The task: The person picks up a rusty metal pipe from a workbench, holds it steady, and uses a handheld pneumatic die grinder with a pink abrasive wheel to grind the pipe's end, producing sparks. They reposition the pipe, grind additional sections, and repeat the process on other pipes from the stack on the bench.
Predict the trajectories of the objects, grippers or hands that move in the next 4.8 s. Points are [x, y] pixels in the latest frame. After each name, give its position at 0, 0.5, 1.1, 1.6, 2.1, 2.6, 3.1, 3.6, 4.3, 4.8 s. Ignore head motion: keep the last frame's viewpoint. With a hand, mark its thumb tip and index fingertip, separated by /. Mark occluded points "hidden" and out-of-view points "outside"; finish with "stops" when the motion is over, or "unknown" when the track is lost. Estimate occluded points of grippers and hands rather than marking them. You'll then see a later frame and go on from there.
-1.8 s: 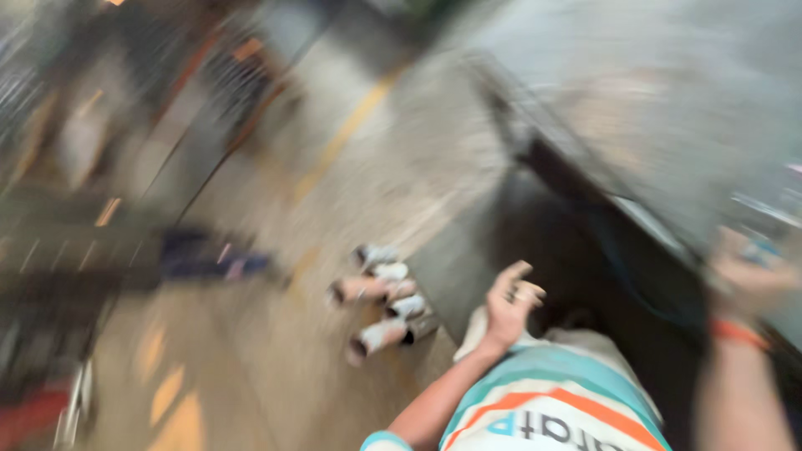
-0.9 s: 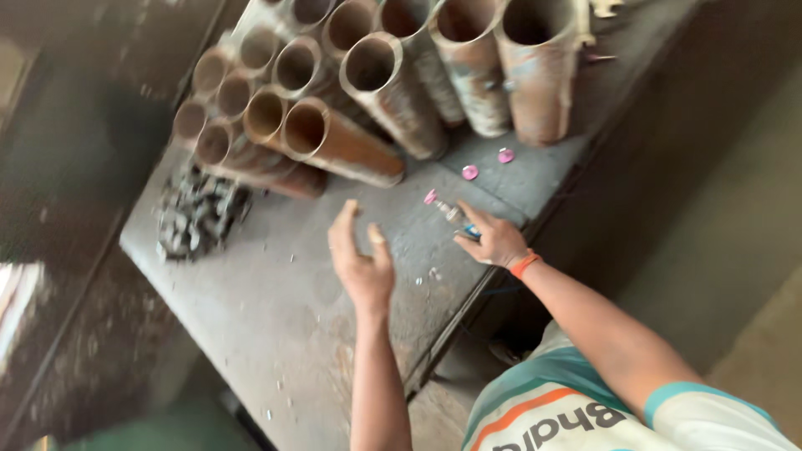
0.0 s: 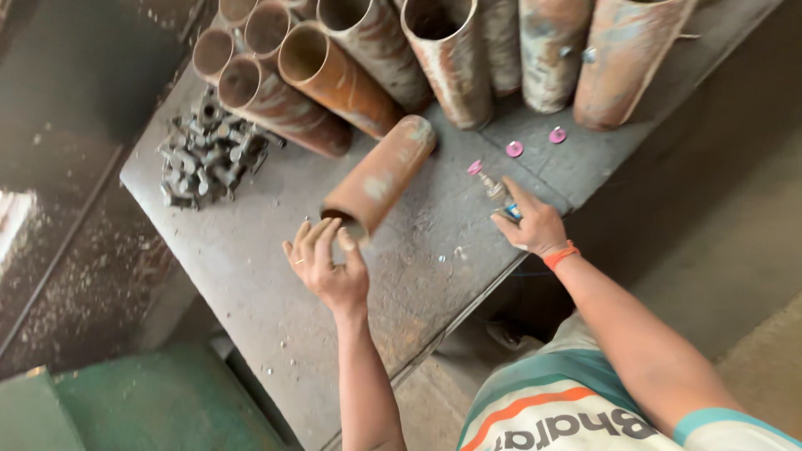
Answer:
pneumatic die grinder with pink wheel: [499, 194] [504, 194] [505, 191] [511, 186] [506, 190] [490, 202] [507, 296] [407, 331] [404, 334] [402, 335]
rusty orange pipe with gray stripe: [380, 178] [388, 194] [342, 287] [327, 296] [338, 299] [348, 323] [342, 326] stops
left hand: [345, 230]/[337, 219] [410, 229]/[357, 196] [330, 307]/[360, 284] [328, 308]/[329, 297] [344, 284]/[293, 306] [336, 302]/[299, 327] [325, 303]/[314, 305] [326, 306]/[311, 309] [327, 307]/[306, 318] [326, 308]/[295, 322]
right hand: [494, 217]/[506, 177] [498, 213]/[510, 175] [499, 210]/[513, 174] [506, 208]/[516, 173] [504, 211]/[513, 177] [488, 225]/[498, 188] [513, 317]/[506, 281] [413, 350]/[407, 322] [417, 351]/[415, 353] [419, 351]/[412, 347]

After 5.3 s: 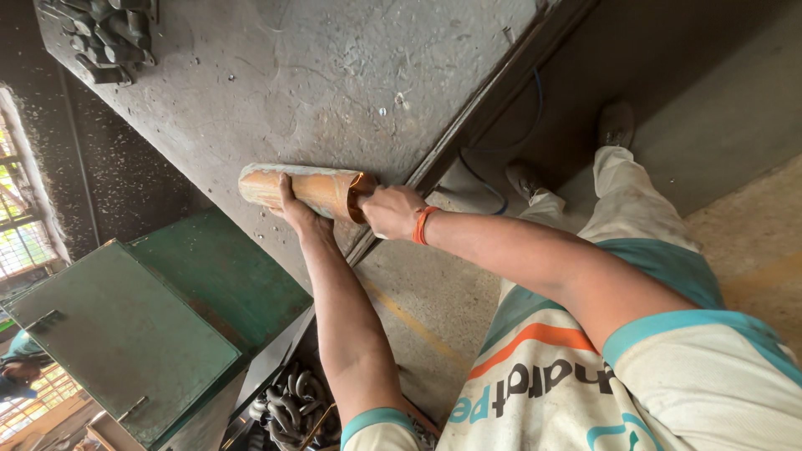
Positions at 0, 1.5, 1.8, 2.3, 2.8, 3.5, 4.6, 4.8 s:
left hand: [283, 179]/[267, 194] [284, 179]/[270, 193] [283, 180]/[268, 190] [284, 180]/[270, 191] [285, 182]/[268, 195] [284, 181]/[268, 196] [281, 184]/[277, 187] [281, 181]/[280, 182]

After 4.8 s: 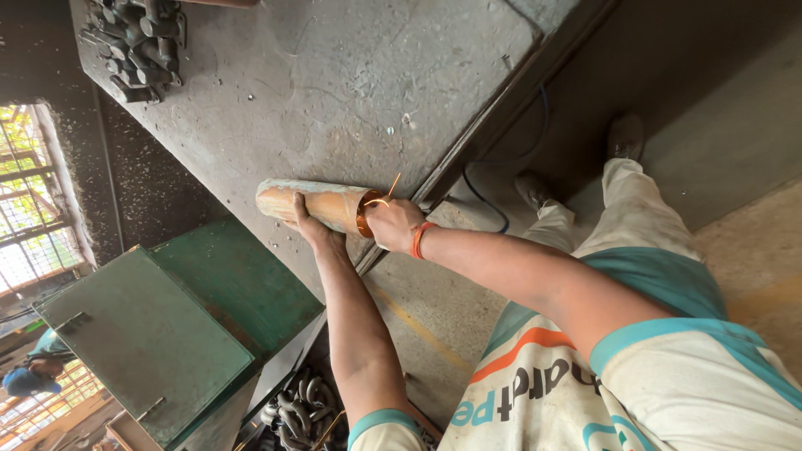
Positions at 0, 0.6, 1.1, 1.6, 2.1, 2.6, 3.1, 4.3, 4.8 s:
pneumatic die grinder with pink wheel: hidden hidden hidden hidden [429, 146] [449, 18] [453, 23] [441, 25] [434, 29]
rusty orange pipe with gray stripe: [320, 205] [320, 205] [319, 206] [321, 205] [339, 196] [220, 114] [148, 28] [140, 40] [140, 40]
reddish-brown pipe with white patches: outside outside outside outside outside outside outside [207, 46] [292, 62]
left hand: [295, 194]/[294, 194] [297, 197]/[282, 214] [297, 198]/[282, 213] [301, 196]/[283, 210] [315, 190]/[301, 199] [205, 109]/[180, 129] [171, 19]/[120, 53] [92, 39]/[92, 42] [305, 73]/[249, 72]
right hand: [384, 227]/[382, 225] [384, 227]/[384, 227] [379, 227]/[380, 228] [386, 227]/[387, 223] [436, 172]/[437, 134] [443, 44]/[455, 2] [450, 49]/[461, 5] [439, 51]/[448, 2] [431, 53]/[437, 3]

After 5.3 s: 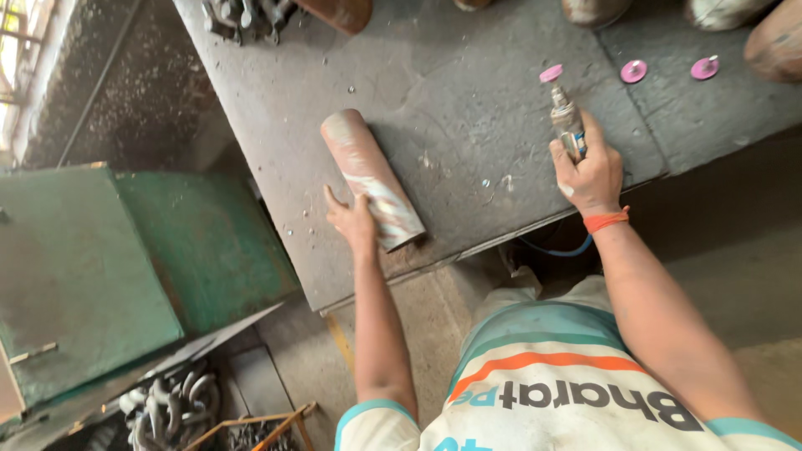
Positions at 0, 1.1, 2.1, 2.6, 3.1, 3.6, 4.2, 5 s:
pneumatic die grinder with pink wheel: [566, 121] [476, 263] [416, 240] [415, 243] [417, 244] [420, 242] [416, 246] hidden
reddish-brown pipe with white patches: [372, 179] [354, 213] stops
left hand: [369, 191]/[331, 183] [355, 195]/[322, 202] [352, 198]/[320, 209] [353, 196]/[320, 202] [353, 196]/[320, 203] [354, 199]/[324, 207] stops
right hand: [554, 142]/[579, 108] [482, 286]/[476, 247] [426, 260]/[421, 257] [427, 261]/[421, 257] [428, 262]/[422, 255] [429, 260]/[421, 253] [428, 262]/[420, 253] [422, 256]/[419, 256]

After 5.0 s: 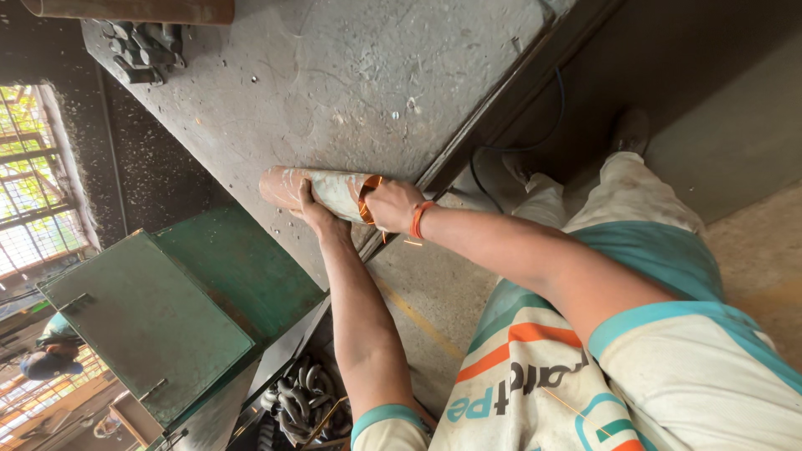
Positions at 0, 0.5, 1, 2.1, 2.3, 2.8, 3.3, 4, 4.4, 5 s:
pneumatic die grinder with pink wheel: hidden hidden [373, 198] [374, 198] [374, 198] [375, 199] [375, 199] hidden hidden [436, 78]
reddish-brown pipe with white patches: [323, 194] [325, 194] [323, 194] [325, 194] [324, 194] [324, 194] [324, 193] [327, 193] [330, 191] [340, 177]
left hand: [303, 184]/[290, 203] [303, 185]/[291, 204] [303, 183]/[292, 201] [303, 183]/[296, 198] [303, 185]/[291, 204] [304, 186]/[292, 204] [303, 186]/[295, 203] [307, 184]/[294, 208] [311, 182]/[297, 206] [315, 164]/[320, 163]
right hand: [385, 210]/[385, 211] [382, 214]/[383, 215] [382, 212]/[381, 212] [389, 213]/[388, 212] [387, 212]/[387, 211] [382, 211]/[379, 210] [390, 213]/[388, 212] [388, 209]/[389, 209] [390, 207]/[389, 203] [440, 110]/[447, 71]

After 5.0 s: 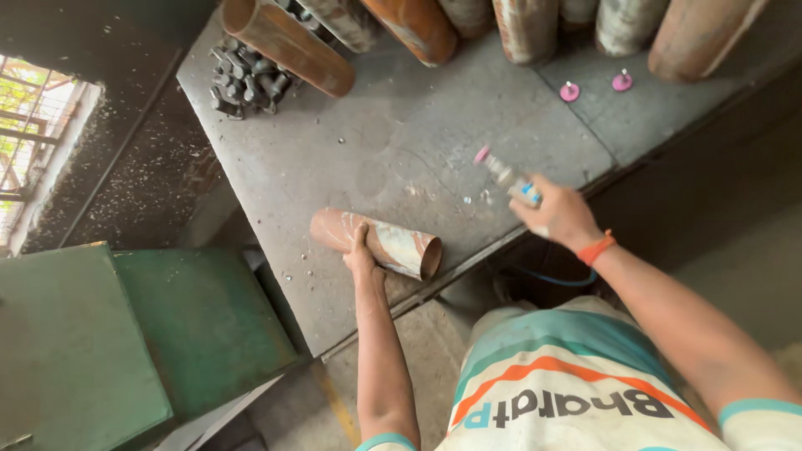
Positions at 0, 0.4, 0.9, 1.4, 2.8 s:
pneumatic die grinder with pink wheel: [514, 182] [531, 135] [538, 140] [541, 146] [534, 142]
reddish-brown pipe with white patches: [376, 243] [330, 141] [247, 83] [260, 83] [246, 68]
mottled gray rusty pipe: [341, 20] [341, 20] [341, 20] [341, 20] [389, 100]
left hand: [363, 223]/[358, 227] [336, 138]/[295, 143] [278, 84]/[221, 98] [286, 88]/[227, 103] [342, 42]/[302, 28]
right hand: [511, 205]/[522, 180] [525, 154]/[542, 128] [530, 156]/[549, 132] [534, 162]/[551, 137] [527, 159]/[545, 133]

